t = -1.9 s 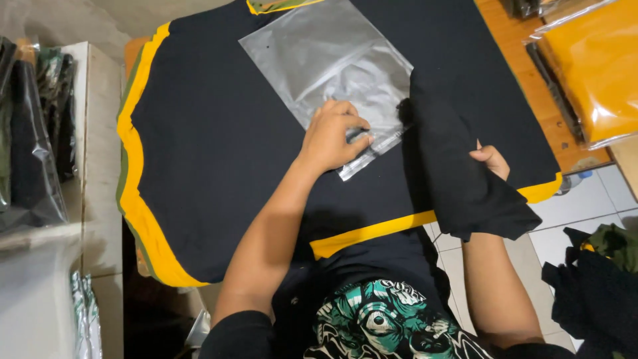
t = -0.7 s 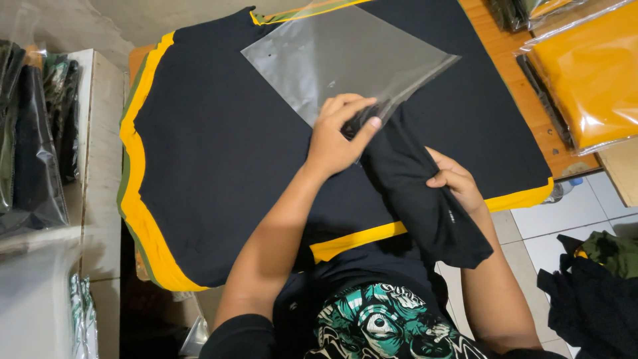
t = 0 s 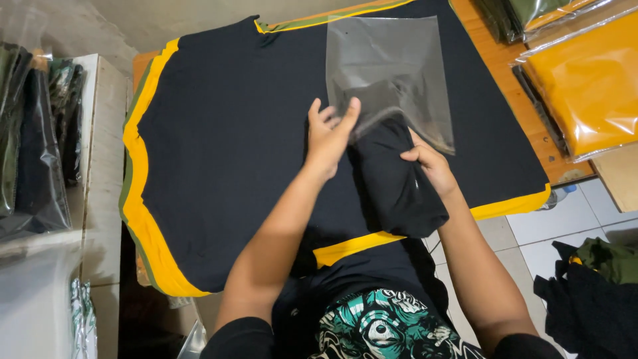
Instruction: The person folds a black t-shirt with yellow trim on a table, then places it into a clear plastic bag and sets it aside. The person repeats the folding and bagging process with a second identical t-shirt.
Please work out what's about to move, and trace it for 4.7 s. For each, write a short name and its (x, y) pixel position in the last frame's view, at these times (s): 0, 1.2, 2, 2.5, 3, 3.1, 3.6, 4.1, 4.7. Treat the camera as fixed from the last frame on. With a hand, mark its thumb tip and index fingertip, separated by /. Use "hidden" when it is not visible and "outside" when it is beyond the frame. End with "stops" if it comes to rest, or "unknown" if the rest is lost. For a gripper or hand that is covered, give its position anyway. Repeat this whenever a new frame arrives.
folded black t-shirt: (394, 160) (412, 110) (408, 110) (400, 111) (398, 114) (399, 114) (392, 103) (391, 100) (394, 109)
clear plastic bag: (389, 82) (415, 100) (404, 100) (398, 99) (396, 107) (397, 108) (393, 108) (393, 105) (394, 113)
left hand: (358, 101)/(317, 102) (359, 110)/(355, 112) (360, 126)/(359, 114) (359, 124)/(361, 116) (342, 136)/(330, 131) (355, 150)/(348, 160) (364, 169)/(364, 165) (364, 166)/(363, 165) (352, 146)/(344, 156)
right hand: (401, 154)/(393, 121) (420, 102)/(409, 75) (404, 101)/(398, 76) (402, 106)/(406, 73) (358, 134)/(366, 99) (351, 126)/(361, 94) (341, 118)/(348, 82) (343, 103)/(356, 65) (356, 162)/(389, 100)

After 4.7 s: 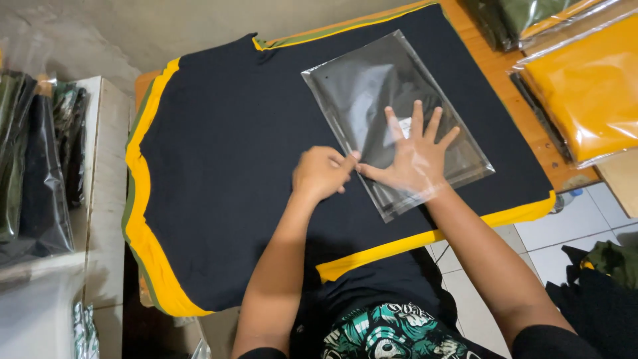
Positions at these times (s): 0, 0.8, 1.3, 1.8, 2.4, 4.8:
folded black t-shirt: (395, 120) (398, 123) (401, 134) (431, 149) (441, 164) (603, 84)
clear plastic bag: (396, 124) (400, 127) (406, 137) (436, 150) (445, 165) (600, 84)
left hand: (355, 158)/(347, 168) (360, 156)/(350, 131) (373, 160)/(356, 147) (374, 160)/(381, 151) (380, 183)/(370, 161) (488, 169)/(481, 135)
right hand: (359, 173)/(390, 110) (383, 213)/(384, 196) (436, 218)/(444, 226) (538, 204)/(551, 201) (536, 190)/(547, 194) (576, 60)/outside

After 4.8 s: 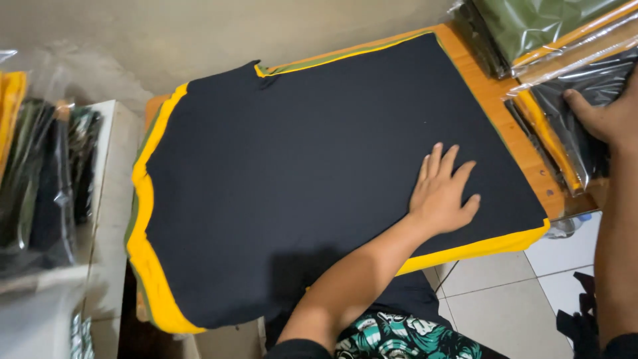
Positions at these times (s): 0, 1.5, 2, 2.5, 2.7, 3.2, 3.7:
folded black t-shirt: (593, 115) (538, 118) (538, 118) hidden hidden hidden hidden
clear plastic bag: (590, 115) (536, 118) (536, 118) hidden hidden hidden hidden
spread-out black t-shirt: (329, 165) (325, 173) (326, 178) (326, 175) (332, 175) stops
left hand: (477, 197)/(471, 162) (177, 285)/(179, 277) (183, 299)/(169, 296) (177, 307)/(181, 321) (184, 313)/(188, 331) (194, 321)/(195, 333) (225, 342)/(232, 328)
right hand: (568, 89)/(631, 59) (499, 219)/(504, 200) (501, 238)/(497, 219) (518, 223)/(506, 216) (518, 222)/(508, 216) (517, 223)/(506, 216) (518, 212)/(509, 205)

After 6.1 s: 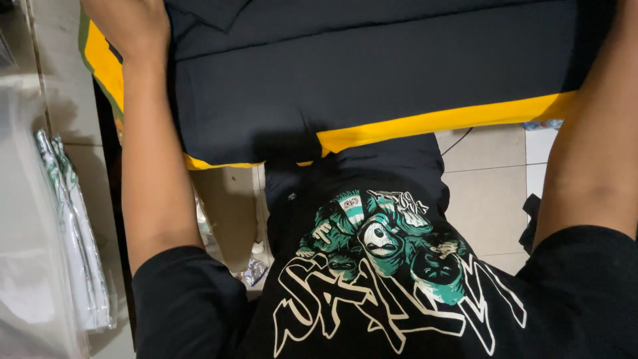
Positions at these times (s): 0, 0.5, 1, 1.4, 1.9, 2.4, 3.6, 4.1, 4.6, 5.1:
spread-out black t-shirt: (369, 20) outside outside outside outside outside outside outside outside outside

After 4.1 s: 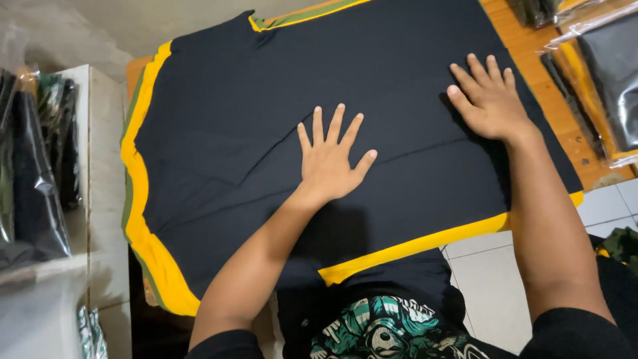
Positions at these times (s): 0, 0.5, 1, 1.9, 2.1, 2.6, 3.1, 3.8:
spread-out black t-shirt: (334, 100) (326, 98) (311, 104) (302, 113) (303, 111) (304, 109) (313, 104) (312, 103)
left hand: (373, 152)/(360, 114) (348, 159)/(339, 124) (213, 217)/(194, 191) (198, 192)/(156, 172) (198, 192)/(162, 168) (215, 174)/(200, 161) (170, 163)/(154, 144) (142, 157)/(189, 150)
right hand: (452, 89)/(454, 65) (448, 96)/(454, 65) (448, 93)/(458, 62) (216, 216)/(197, 180) (200, 168)/(188, 139) (198, 123)/(195, 94) (226, 96)/(225, 70) (233, 107)/(237, 86)

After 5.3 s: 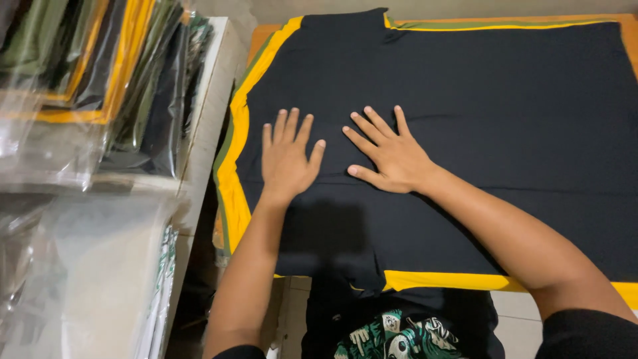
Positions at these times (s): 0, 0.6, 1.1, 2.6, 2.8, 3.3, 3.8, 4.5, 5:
spread-out black t-shirt: (434, 110) (447, 112) (443, 110) (432, 115) (431, 116) (430, 116) (431, 113) (433, 108) (430, 112)
left hand: (322, 143)/(309, 119) (304, 132)/(293, 108) (320, 84)/(311, 68) (291, 46)/(284, 43) (292, 50)/(286, 39) (297, 46)/(288, 43) (284, 38)/(286, 39) (268, 80)/(267, 73) (263, 108)/(265, 101)
right hand: (349, 170)/(343, 130) (541, 83)/(551, 61) (572, 78)/(592, 57) (606, 36)/(616, 24) (617, 29)/(627, 8) (610, 36)/(613, 28) outside outside (616, 106)/(613, 108)

